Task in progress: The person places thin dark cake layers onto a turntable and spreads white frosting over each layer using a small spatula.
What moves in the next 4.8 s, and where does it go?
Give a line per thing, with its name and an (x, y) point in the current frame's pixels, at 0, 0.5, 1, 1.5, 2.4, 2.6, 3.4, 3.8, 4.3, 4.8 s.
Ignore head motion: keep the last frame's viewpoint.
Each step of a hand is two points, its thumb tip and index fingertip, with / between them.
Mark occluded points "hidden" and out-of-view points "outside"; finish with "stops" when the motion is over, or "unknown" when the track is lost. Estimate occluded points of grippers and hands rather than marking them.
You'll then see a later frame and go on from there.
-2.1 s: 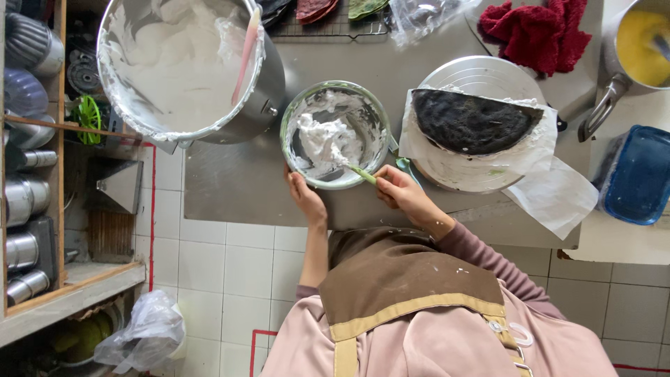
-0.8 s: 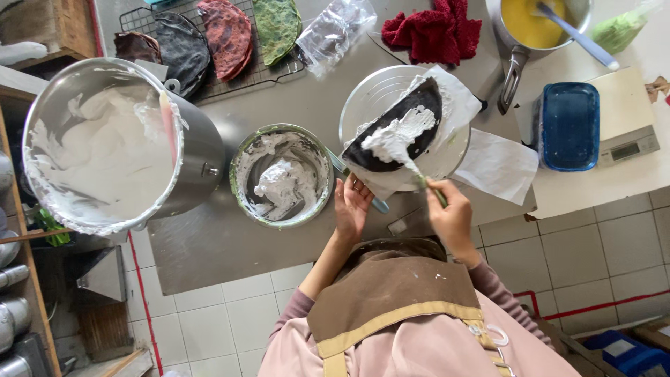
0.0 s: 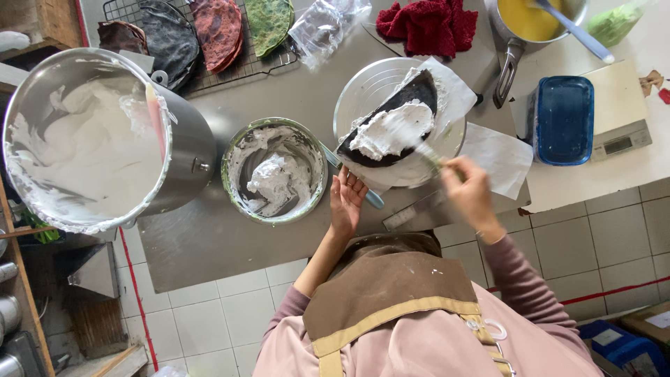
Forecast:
small green-handled spatula: (427, 153) (408, 174) (397, 172) (399, 183) (425, 160) (412, 176) (423, 169) (445, 154) (484, 103) (413, 159)
left hand: (333, 176)/(352, 159) (335, 179)/(353, 165) (342, 179)/(363, 172) (337, 180)/(363, 176) (328, 180)/(356, 167) (327, 180)/(356, 167) (324, 179)/(346, 158) (317, 181)/(344, 158) (323, 182)/(346, 161) (328, 183)/(354, 170)
right hand: (449, 167)/(446, 163) (426, 181)/(426, 180) (413, 185)/(415, 184) (413, 198)/(415, 196) (439, 175)/(441, 177) (430, 187)/(432, 187) (443, 178)/(444, 177) (459, 165)/(461, 168) (492, 124)/(494, 122) (433, 165)/(433, 163)

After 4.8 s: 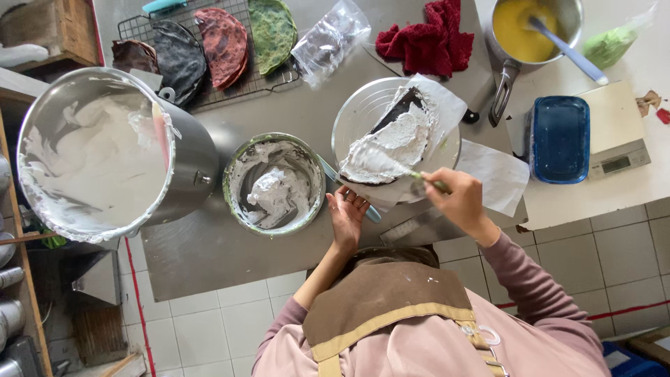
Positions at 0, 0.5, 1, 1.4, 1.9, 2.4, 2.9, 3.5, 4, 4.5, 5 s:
small green-handled spatula: (410, 173) (415, 151) (410, 166) (447, 127) (421, 162) (446, 138) (435, 146) (446, 141) (444, 155) (410, 172) (461, 124)
right hand: (429, 179)/(429, 177) (444, 158)/(444, 158) (426, 171)/(427, 168) (458, 137)/(459, 138) (440, 168)/(441, 169) (459, 144)/(460, 147) (446, 155)/(447, 155) (455, 151)/(457, 154) (453, 167)/(453, 174) (423, 180)/(426, 182) (470, 134)/(473, 137)

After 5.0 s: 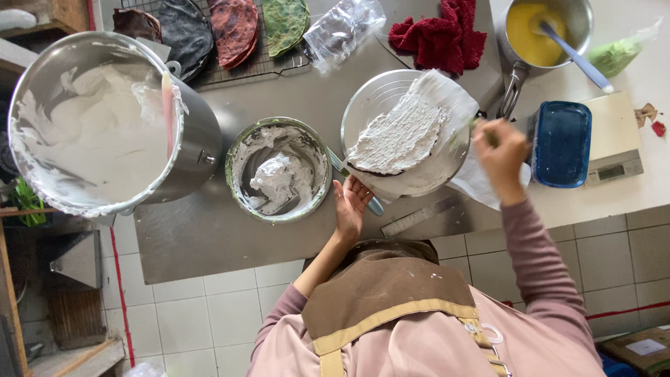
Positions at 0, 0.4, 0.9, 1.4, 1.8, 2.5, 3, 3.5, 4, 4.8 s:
small green-handled spatula: (469, 119) (469, 118) (455, 148) (415, 165) (459, 142) (488, 119) (477, 133) (498, 128) (319, 177) (324, 189)
left hand: (332, 182)/(361, 168) (334, 181)/(363, 168) (330, 181)/(360, 166) (330, 183)/(354, 164) (329, 183)/(354, 163) (328, 181)/(350, 161) (331, 180)/(345, 160) (326, 182)/(343, 161) (277, 207)/(269, 191) (209, 217)/(207, 212)
right hand: (477, 130)/(480, 134) (477, 130)/(480, 130) (467, 162)/(469, 166) (425, 172)/(428, 175) (466, 147)/(466, 148) (493, 142)/(491, 148) (483, 155)/(482, 159) (498, 154)/(503, 154) (343, 179)/(340, 174) (203, 61)/(197, 53)

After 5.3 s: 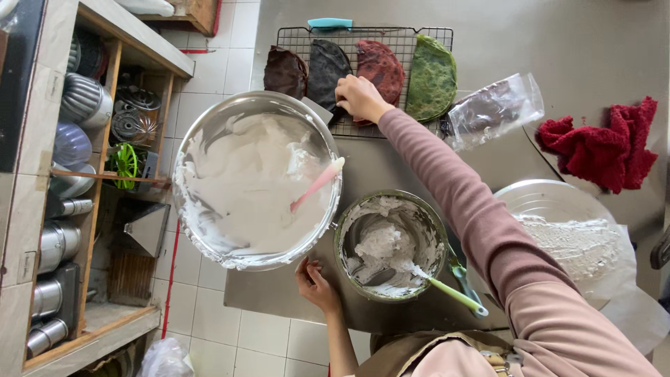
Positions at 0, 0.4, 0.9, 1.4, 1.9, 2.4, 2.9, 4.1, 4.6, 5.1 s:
thin dark half-round cake layer: (328, 73) (331, 73) (328, 75) (326, 68) (329, 74) (391, 92) (520, 306) (589, 303) (582, 290) (557, 278)
left hand: (309, 265)/(307, 257) (310, 265)/(307, 256) (309, 262)/(307, 254) (307, 255)/(307, 250) (310, 256)/(309, 252) (313, 263)/(309, 257) (482, 340)/(478, 286) (611, 349)/(627, 339) (542, 289)/(543, 284) (529, 270)/(527, 264)
right hand: (339, 105)/(341, 101) (339, 89)/(342, 86) (331, 73)/(334, 75) (331, 55)/(332, 49) (327, 45)/(328, 44) (398, 77)/(379, 56) (601, 356)/(585, 316) outside outside (661, 295)/(655, 291)

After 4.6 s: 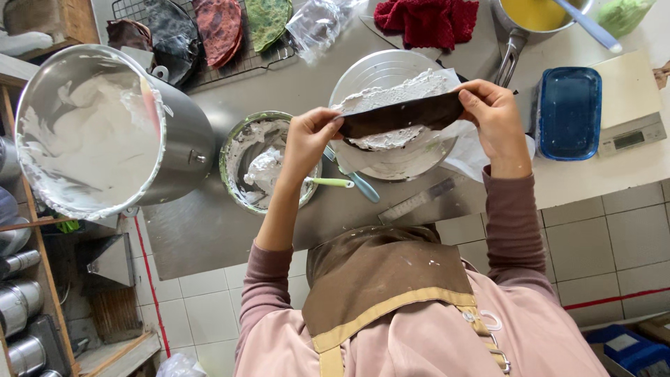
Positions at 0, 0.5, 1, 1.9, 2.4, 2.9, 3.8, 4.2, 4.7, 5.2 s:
small green-handled spatula: (318, 181) (318, 181) (318, 181) (318, 181) (318, 181) (318, 181) (318, 181) (318, 181) (318, 181) (300, 186)
thin dark half-round cake layer: (400, 116) (394, 120) (387, 114) (385, 114) (386, 113) (386, 114) (388, 113) (388, 108) (392, 114) (392, 114)
left hand: (339, 120)/(344, 117) (340, 115)/(341, 112) (333, 107)/(330, 107) (330, 100)/(315, 82) (374, 129)/(366, 91) (358, 128)/(353, 94) (372, 136)/(357, 102) (392, 132)/(379, 95) (303, 150)/(273, 127) (252, 220)/(252, 214)
right hand: (460, 94)/(454, 92) (445, 89)/(443, 89) (434, 77)/(443, 76) (445, 83)/(454, 76) (394, 120)/(399, 89) (415, 112)/(425, 77) (399, 124)/(402, 91) (392, 126)/(394, 91) (355, 153)/(353, 130) (308, 193)/(307, 190)

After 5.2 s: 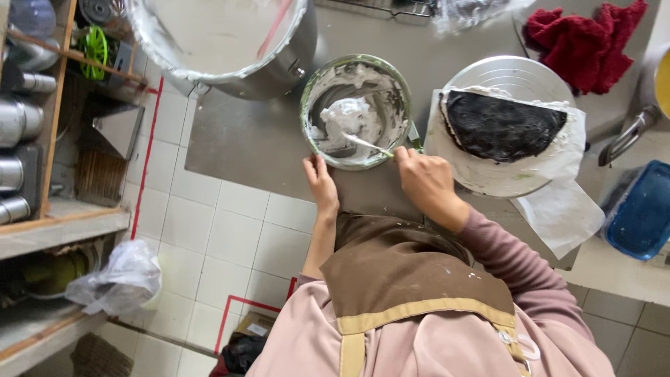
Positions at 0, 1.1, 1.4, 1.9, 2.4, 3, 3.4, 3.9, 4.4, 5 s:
small green-handled spatula: (377, 149) (383, 151) (359, 164) (583, 148) (599, 164) (552, 164) (585, 160) (620, 161) outside (623, 161)
round silver cake turntable: (508, 126) (508, 126) (508, 126) (508, 126) (520, 127) stops
left hand: (318, 157)/(317, 152) (324, 162)/(329, 164) (330, 168)/(332, 160) (424, 171)/(432, 167) (446, 158)/(464, 166) (440, 153)/(460, 152) (436, 151)/(453, 144) (438, 154)/(452, 145) stops
right hand: (403, 160)/(402, 157) (408, 161)/(402, 158) (381, 174)/(379, 177) (547, 177)/(547, 175) (551, 189)/(550, 192) (524, 190)/(524, 190) (556, 187)/(558, 187) (590, 179)/(591, 181) (636, 183)/(639, 188) (590, 174)/(588, 177)

